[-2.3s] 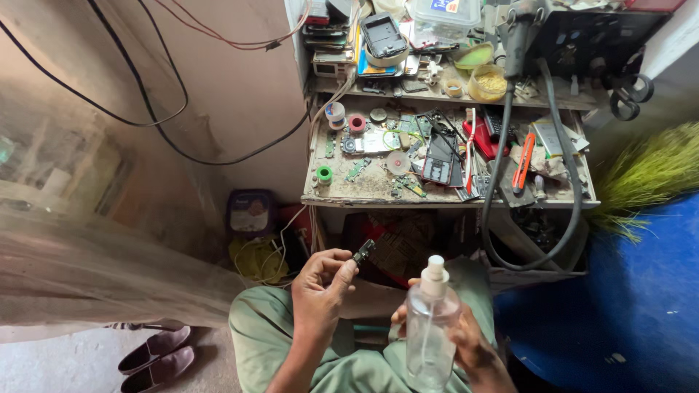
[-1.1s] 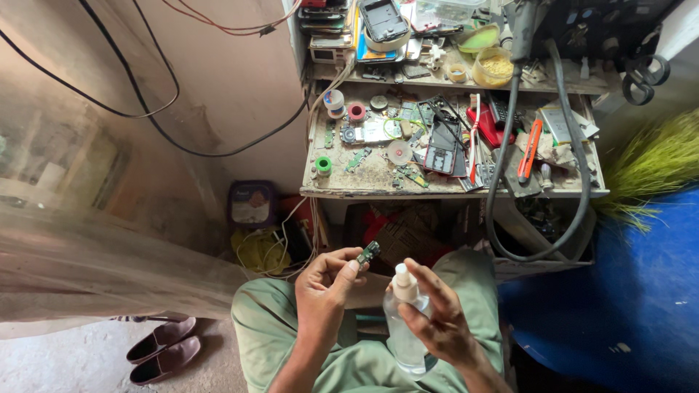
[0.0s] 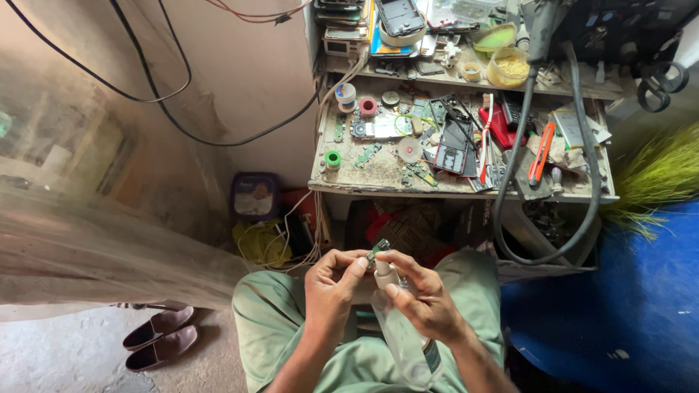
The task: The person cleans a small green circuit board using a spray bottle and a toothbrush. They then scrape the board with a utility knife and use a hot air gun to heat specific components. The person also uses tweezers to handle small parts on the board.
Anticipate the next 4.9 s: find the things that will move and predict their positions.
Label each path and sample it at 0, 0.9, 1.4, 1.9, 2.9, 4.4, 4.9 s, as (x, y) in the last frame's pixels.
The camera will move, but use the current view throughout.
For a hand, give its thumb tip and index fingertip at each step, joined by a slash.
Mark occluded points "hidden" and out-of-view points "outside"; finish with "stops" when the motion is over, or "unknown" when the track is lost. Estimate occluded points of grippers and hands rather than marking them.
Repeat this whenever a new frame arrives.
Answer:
small green circuit board: (376, 252) (355, 254) (352, 262) (349, 269) (363, 249) (360, 255) (356, 252)
clear spray bottle: (404, 327) (548, 106) hidden hidden hidden hidden hidden
red and white toothbrush: (486, 140) (486, 140) (486, 140) (486, 140) (388, 280) (388, 289) (388, 281)
left hand: (361, 260)/(365, 263) (337, 260)/(339, 263) unknown
right hand: (389, 291)/(378, 259) (576, 94)/(546, 71) outside outside (413, 301)/(402, 278) (406, 309)/(399, 289) (406, 307)/(396, 287)

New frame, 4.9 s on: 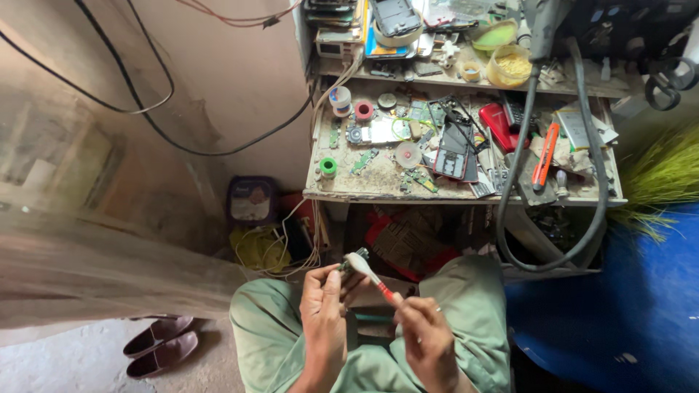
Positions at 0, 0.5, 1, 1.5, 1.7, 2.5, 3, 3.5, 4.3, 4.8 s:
small green circuit board: (352, 262) (352, 261) (352, 258) (350, 263) (349, 267) (372, 281) (379, 296) (369, 299) (362, 289) (342, 270)
red and white toothbrush: (386, 291) (378, 299) (375, 296) (380, 298) (387, 296) (402, 254) (394, 252) (392, 260) (407, 310) (438, 301)
left hand: (330, 275)/(340, 269) (330, 276)/(339, 269) (327, 278)/(335, 271) (327, 278)/(335, 271) (328, 280)/(337, 272) (349, 291)/(356, 287) (371, 303)/(378, 315) (363, 300)/(368, 315) (357, 295)/(362, 308) (338, 279)/(345, 286)
right hand: (405, 319)/(394, 299) (403, 318)/(392, 302) (399, 320)/(389, 302) (398, 318)/(391, 304) (397, 320)/(392, 305) (395, 283)/(390, 281) (392, 281)/(389, 286) (395, 284)/(386, 293) (418, 333)/(412, 310) (446, 320)/(443, 300)

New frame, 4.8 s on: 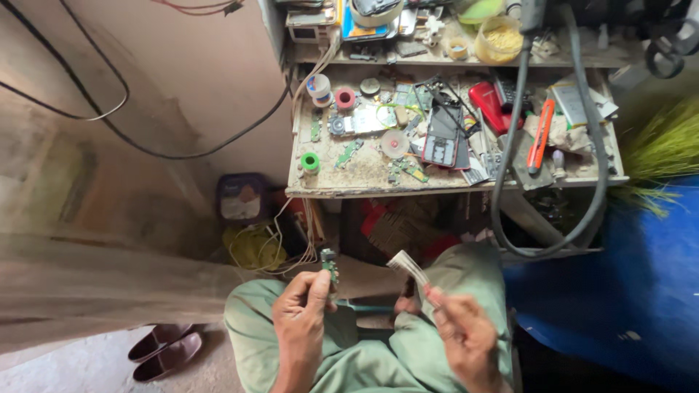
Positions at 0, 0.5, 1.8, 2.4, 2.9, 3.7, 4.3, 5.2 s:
small green circuit board: (330, 267) (352, 191) (357, 164) stops
red and white toothbrush: (430, 293) (486, 120) (468, 115) stops
orange utility knife: (540, 136) (540, 136) (518, 167) (441, 198) (407, 194) stops
left hand: (326, 277)/(334, 284) (349, 194)/(351, 192) (355, 181)/(352, 167) (354, 183)/(353, 169) (358, 184)/(355, 174) stops
right hand: (440, 311)/(437, 291) (480, 149)/(483, 125) (526, 188)/(517, 180) (449, 207)/(448, 192) (404, 197)/(404, 186) stops

